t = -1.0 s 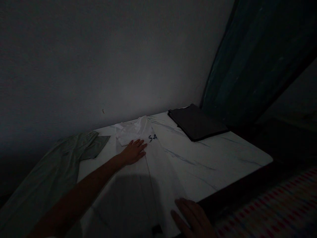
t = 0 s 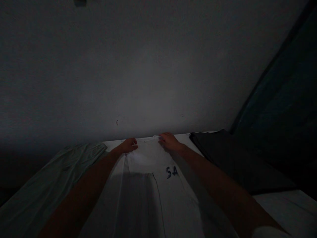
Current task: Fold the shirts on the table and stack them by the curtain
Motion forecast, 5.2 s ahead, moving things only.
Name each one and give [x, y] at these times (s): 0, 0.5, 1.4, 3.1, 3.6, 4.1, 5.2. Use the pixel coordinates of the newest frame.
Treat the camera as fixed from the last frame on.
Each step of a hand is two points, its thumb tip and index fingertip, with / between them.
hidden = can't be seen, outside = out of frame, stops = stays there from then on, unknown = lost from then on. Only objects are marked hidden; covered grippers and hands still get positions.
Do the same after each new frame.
white T-shirt with dark print: [151, 192] [151, 192] [147, 192] [155, 223] [156, 228] [158, 237] [151, 188]
left hand: [137, 147]/[135, 146] [134, 145]/[133, 145] [144, 169]/[145, 159] unknown
right hand: [160, 140]/[158, 138] [156, 138]/[157, 140] [151, 151]/[152, 142] outside unknown

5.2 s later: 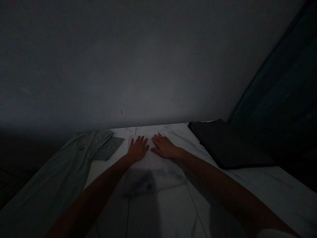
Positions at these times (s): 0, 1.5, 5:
white T-shirt with dark print: [153, 165] [152, 170] [227, 136]
left hand: [146, 145]/[146, 139] [125, 189]/[120, 196] [200, 124]/[197, 121]
right hand: [153, 148]/[153, 138] [181, 178]/[181, 170] [234, 124]/[235, 121]

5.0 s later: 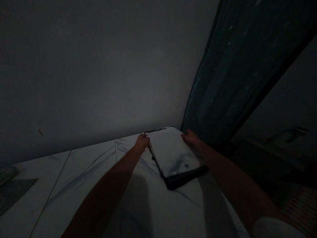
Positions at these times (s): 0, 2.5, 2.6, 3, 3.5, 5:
gray-green T-shirt: [12, 188] outside outside [92, 234] [102, 215] [96, 199]
left hand: [152, 136]/[150, 133] outside outside outside outside [25, 161]/[26, 167]
right hand: [183, 131]/[184, 128] [123, 157]/[120, 158] [139, 161]/[135, 163] [152, 169]/[146, 166] [131, 158]/[131, 154] [121, 138]/[122, 139]

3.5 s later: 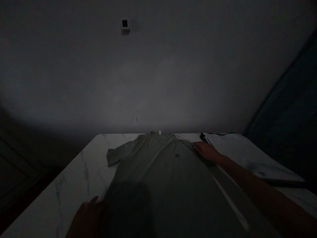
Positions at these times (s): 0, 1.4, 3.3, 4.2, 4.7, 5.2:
gray-green T-shirt: [163, 182] [154, 171] [161, 185] [166, 188] [162, 185] [162, 185]
left hand: [105, 211]/[110, 203] [131, 131]/[129, 135] outside/[87, 234] unknown
right hand: [194, 147]/[192, 145] [180, 131]/[180, 132] outside/[259, 233] outside unknown

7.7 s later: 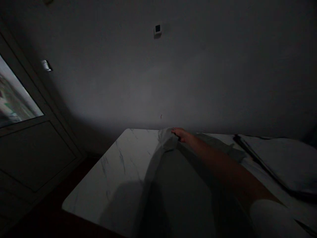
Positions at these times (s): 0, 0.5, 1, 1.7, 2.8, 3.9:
gray-green T-shirt: [188, 182] [196, 186] [194, 181] [190, 171] stops
right hand: [167, 133]/[166, 133] [182, 143]/[182, 139] [188, 145]/[188, 141] [190, 145]/[189, 142] [191, 152]/[195, 158] [181, 159]/[183, 166]

